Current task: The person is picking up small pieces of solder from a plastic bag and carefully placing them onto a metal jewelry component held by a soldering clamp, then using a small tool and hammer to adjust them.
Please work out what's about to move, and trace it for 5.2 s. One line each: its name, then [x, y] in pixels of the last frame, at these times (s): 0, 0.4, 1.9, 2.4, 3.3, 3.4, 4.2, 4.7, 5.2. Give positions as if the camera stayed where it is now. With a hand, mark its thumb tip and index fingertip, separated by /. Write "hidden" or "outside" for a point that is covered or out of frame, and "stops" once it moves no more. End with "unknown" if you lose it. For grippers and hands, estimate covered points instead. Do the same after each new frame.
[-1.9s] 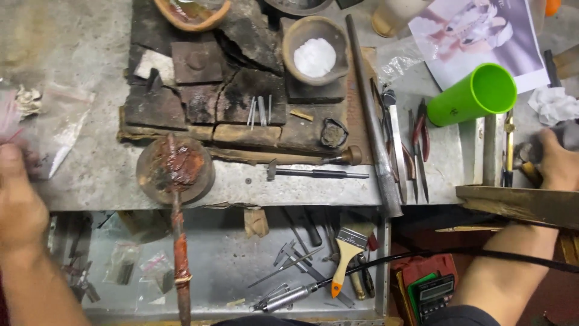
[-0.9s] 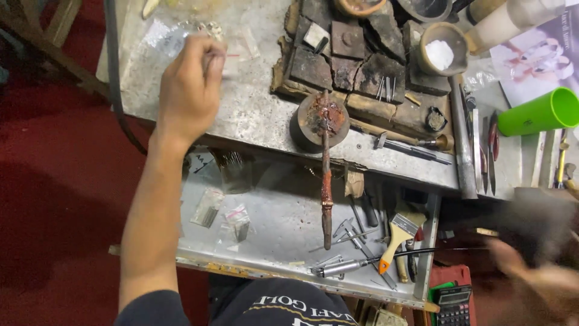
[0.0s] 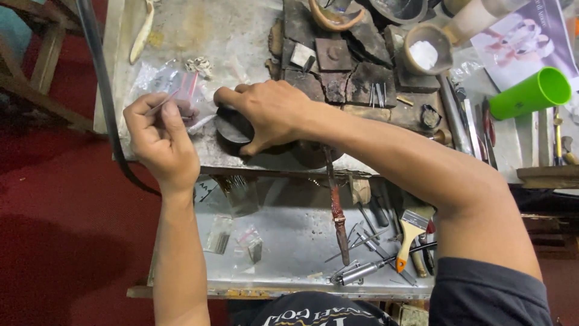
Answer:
small red-rimmed zip bag with white label: [184, 116] [190, 121] [196, 102] hidden hidden hidden hidden hidden hidden
larger clear plastic bag of burs: [242, 198] [242, 198] [242, 198] [242, 198] [242, 198] [242, 198] [242, 198] [242, 198] [237, 213]
small pink-striped zip bag of burs: [251, 246] [251, 246] [251, 246] [251, 246] [251, 246] [251, 246] [279, 256] [256, 256] [245, 250]
left hand: [166, 101]/[164, 97] [174, 99]/[170, 92] [191, 102]/[192, 98] unknown
right hand: [247, 152]/[220, 99] [316, 108]/[299, 79] [361, 92]/[341, 63] [366, 102]/[352, 73] [337, 239]/[337, 241] [326, 246]/[326, 245] [293, 259]/[289, 246] [292, 255]/[287, 250] [293, 241]/[294, 229]

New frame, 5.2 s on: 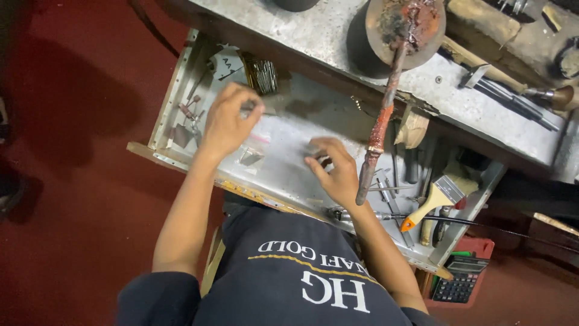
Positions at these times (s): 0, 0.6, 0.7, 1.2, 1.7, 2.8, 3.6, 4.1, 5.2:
larger clear plastic bag of burs: [256, 106] [333, 158] [336, 163] [342, 177] [354, 185] [359, 187] [358, 188] [358, 188] [251, 112]
left hand: [262, 111]/[259, 107] [311, 157]/[326, 162] [315, 163]/[326, 168] [324, 170]/[337, 170] [331, 183]/[344, 173] [335, 187]/[341, 186] [329, 185]/[334, 183] [330, 192]/[331, 197] [237, 111]/[224, 104]
right hand: [306, 158]/[312, 146] [335, 169]/[346, 175] [346, 172]/[357, 182] [358, 188]/[356, 190] [374, 200]/[365, 194] [362, 192]/[359, 189] [356, 193]/[362, 199] [361, 193]/[359, 190] [354, 175]/[360, 173]

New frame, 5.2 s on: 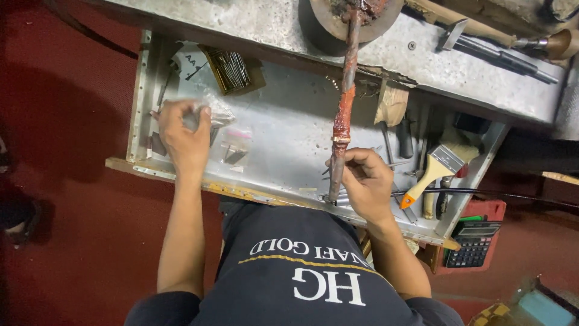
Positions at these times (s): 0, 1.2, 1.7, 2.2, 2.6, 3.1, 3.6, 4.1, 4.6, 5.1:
pair of thin steel burs: [329, 168] [358, 202] [358, 203] [358, 203] [358, 202] [355, 201] [353, 200] [401, 79] [376, 56] [381, 64]
left hand: [206, 112]/[190, 107] [361, 206]/[372, 205] [359, 206]/[372, 204] [358, 206]/[371, 204] [359, 206]/[371, 203] [361, 204]/[371, 203] [359, 203]/[368, 201] [330, 174]/[338, 163] [312, 161]/[318, 148] [214, 75]/[192, 65]
right hand: [333, 164]/[340, 160] [363, 215]/[364, 212] [361, 216]/[365, 212] [360, 214]/[365, 212] [359, 213]/[365, 212] [359, 213]/[363, 210] [358, 211]/[361, 207] [412, 102]/[409, 104] [381, 79]/[384, 72] [441, 112]/[445, 105]

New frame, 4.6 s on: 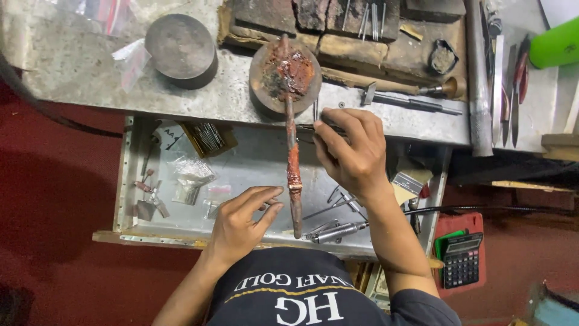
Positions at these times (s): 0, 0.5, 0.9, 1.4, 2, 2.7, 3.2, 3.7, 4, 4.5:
small red-rimmed zip bag with white label: [132, 62] [132, 62] [136, 128] [278, 218] [284, 228] [279, 212] [276, 213] [270, 208] [278, 203] [273, 203]
left hand: [278, 202]/[281, 190] [183, 146]/[164, 140] [114, 127]/[116, 126] [279, 222]/[280, 215] [287, 227]/[290, 219] [223, 104]/[168, 18] [227, 112]/[198, 61] [242, 187]/[263, 196] [260, 196]/[276, 197] [261, 207]/[272, 177]
right hand: [318, 129]/[317, 125] [369, 148]/[371, 142] [357, 171]/[358, 170] [286, 224]/[282, 214] [292, 219]/[299, 220] [283, 228]/[284, 222] [280, 227]/[282, 220] [275, 227]/[266, 214] [283, 213]/[269, 201] [275, 207]/[269, 200]

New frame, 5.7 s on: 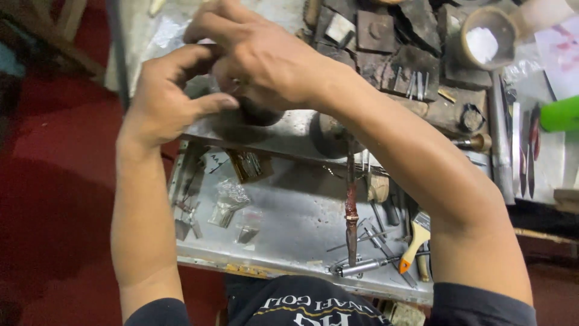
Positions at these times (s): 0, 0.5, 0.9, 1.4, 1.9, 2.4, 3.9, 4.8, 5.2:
left hand: [238, 105]/[223, 61] [236, 89]/[228, 58] [247, 93]/[241, 61] [247, 95]/[237, 60] [247, 100]/[232, 44] [253, 103]/[235, 44] [247, 92]/[238, 52] [243, 92]/[235, 56] [243, 90]/[234, 56]
right hand: [214, 91]/[239, 87] [245, 79]/[241, 81] [254, 68]/[230, 72] [232, 73]/[234, 74] [260, 94]/[260, 91] [264, 94]/[261, 92] [270, 84]/[265, 83] [229, 69]/[231, 63] [229, 67]/[231, 69]

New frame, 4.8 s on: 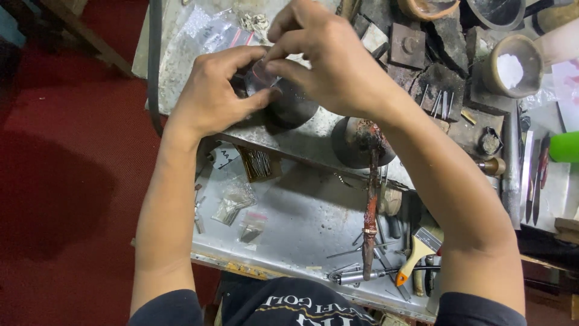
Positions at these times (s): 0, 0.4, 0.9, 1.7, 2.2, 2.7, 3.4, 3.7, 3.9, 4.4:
right hand: [268, 68]/[271, 63] [267, 66]/[269, 68] [264, 65]/[271, 61] [340, 103]/[308, 90] [321, 114]/[310, 97] [335, 110]/[304, 91] [309, 115]/[318, 117] [302, 94]/[309, 89] [281, 63]/[278, 61] [294, 67]/[278, 63]

